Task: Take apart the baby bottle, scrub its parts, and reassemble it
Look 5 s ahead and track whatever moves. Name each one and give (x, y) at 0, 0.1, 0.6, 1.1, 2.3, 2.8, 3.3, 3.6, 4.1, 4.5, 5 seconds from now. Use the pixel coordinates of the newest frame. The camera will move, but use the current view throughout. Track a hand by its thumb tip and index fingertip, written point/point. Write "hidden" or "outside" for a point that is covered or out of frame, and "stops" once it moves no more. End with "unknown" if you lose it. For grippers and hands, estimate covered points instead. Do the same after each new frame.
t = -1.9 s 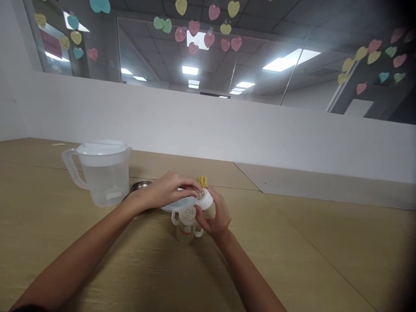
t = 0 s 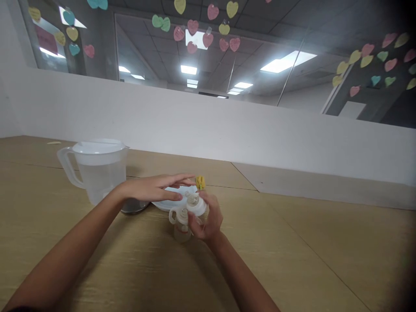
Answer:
white bottle collar ring: (197, 206) (185, 212) (188, 210) (187, 209) (185, 207) (187, 206) (187, 206) (184, 208) stops
clear silicone nipple: (194, 198) (185, 207) (189, 203) (190, 203) (187, 201) (188, 200) (188, 200) (185, 201) (182, 203) stops
clear dome bottle cap: hidden hidden hidden hidden hidden hidden hidden hidden hidden (144, 194) (177, 186)
left hand: (184, 196)/(198, 176) (177, 206)/(197, 188) (176, 221)/(188, 208) (177, 223)/(193, 207) (178, 217)/(190, 201) (176, 219)/(186, 203) (175, 220)/(195, 197) (174, 219)/(191, 200) (161, 209)/(181, 187) (143, 195)/(144, 191) (173, 189)/(178, 177)
right hand: (192, 213)/(200, 195) (183, 219)/(191, 203) (184, 212)/(191, 207) (189, 213)/(193, 212) (189, 214)/(187, 209) (187, 207)/(190, 196) (183, 208)/(191, 193) (182, 207)/(182, 205) (175, 207)/(183, 204) (175, 208)/(179, 200) (174, 210)/(185, 191)

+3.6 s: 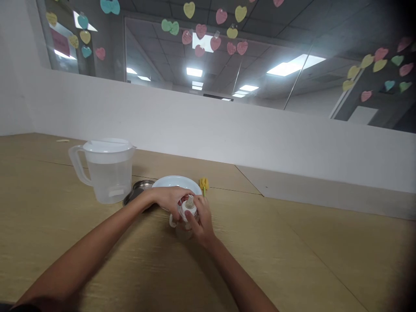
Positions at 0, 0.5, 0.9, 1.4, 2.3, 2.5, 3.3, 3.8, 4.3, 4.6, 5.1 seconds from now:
clear dome bottle cap: hidden hidden (148, 194) (183, 187) (186, 202) stops
left hand: (178, 220)/(195, 202) (165, 209)/(185, 189) (148, 194)/(149, 191) (179, 190)/(184, 178) (185, 208)/(190, 195) (179, 210)/(186, 199) (177, 214)/(184, 209) (179, 225)/(183, 207) (183, 229)/(185, 209) stops
right hand: (187, 208)/(187, 207) (179, 208)/(187, 205) (180, 209)/(183, 201) (179, 210)/(189, 192) (180, 208)/(188, 202) (179, 208)/(187, 202) (177, 210)/(187, 209) (179, 212)/(187, 211) (180, 211)/(188, 213) stops

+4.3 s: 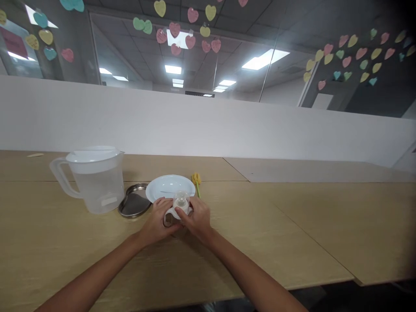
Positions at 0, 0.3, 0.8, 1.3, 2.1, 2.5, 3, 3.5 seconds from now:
clear dome bottle cap: (182, 198) (181, 198) (183, 198) (196, 199) (182, 187) (175, 196) stops
right hand: (176, 206)/(185, 207) (177, 205)/(185, 208) (177, 204)/(186, 209) (188, 203)/(195, 185) (189, 192)/(190, 184) (187, 196)/(185, 188) (188, 191)/(184, 188) unknown

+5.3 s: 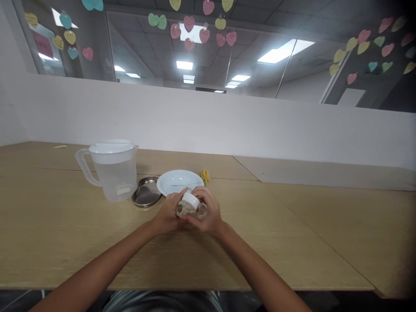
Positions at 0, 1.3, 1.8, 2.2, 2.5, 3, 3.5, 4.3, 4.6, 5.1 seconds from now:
white bottle collar ring: (190, 200) (199, 178) (197, 183) (196, 185) (196, 185) (193, 189) (193, 189) (197, 186) (198, 186) (196, 190)
clear silicone nipple: hidden (196, 182) (195, 188) (195, 191) (194, 190) (193, 188) (193, 187) (192, 184) (192, 185) (192, 189)
left hand: (191, 218)/(190, 195) (194, 219)/(190, 189) (194, 219)/(191, 189) (193, 219)/(191, 190) (194, 219)/(191, 190) (194, 220)/(192, 190) (188, 193)/(192, 186) (194, 183)/(197, 182) (194, 183)/(196, 185) (190, 189)/(195, 188)
right hand: (183, 216)/(191, 198) (196, 184)/(202, 174) (196, 186)/(202, 175) (196, 189)/(196, 181) (197, 189)/(196, 182) (196, 185)/(197, 183) (195, 188)/(195, 185) (193, 192)/(196, 178) (194, 193)/(195, 180) (195, 196)/(192, 183)

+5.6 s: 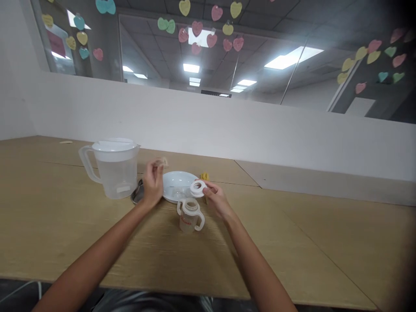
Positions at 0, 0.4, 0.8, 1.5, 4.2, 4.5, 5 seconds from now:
white bottle collar ring: (198, 188) (195, 190) (193, 194) (190, 193) (187, 195) stops
clear silicone nipple: (162, 163) (167, 185) (166, 189) (170, 189) stops
translucent pitcher with white lid: (117, 168) (117, 168) (117, 168) (117, 168) (125, 155) (124, 157) (121, 162)
left hand: (164, 170)/(166, 165) (172, 183)/(169, 182) (169, 186)/(169, 185) (167, 186)/(168, 186) (100, 151)/(105, 156) unknown
right hand: (200, 187)/(194, 180) (199, 186)/(196, 183) (190, 193)/(192, 190) (189, 192)/(187, 192) (214, 189)/(211, 190) (214, 187)/(211, 189) (182, 202)/(185, 194)

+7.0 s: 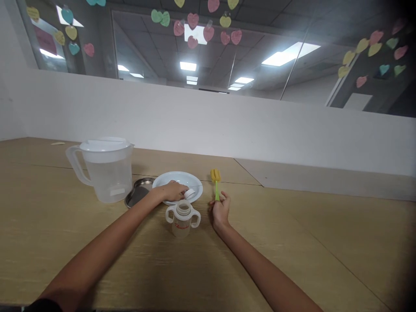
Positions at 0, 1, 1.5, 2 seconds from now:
left hand: (184, 197)/(188, 195) (173, 186)/(177, 187) (166, 189)/(179, 189) (171, 190)/(183, 195)

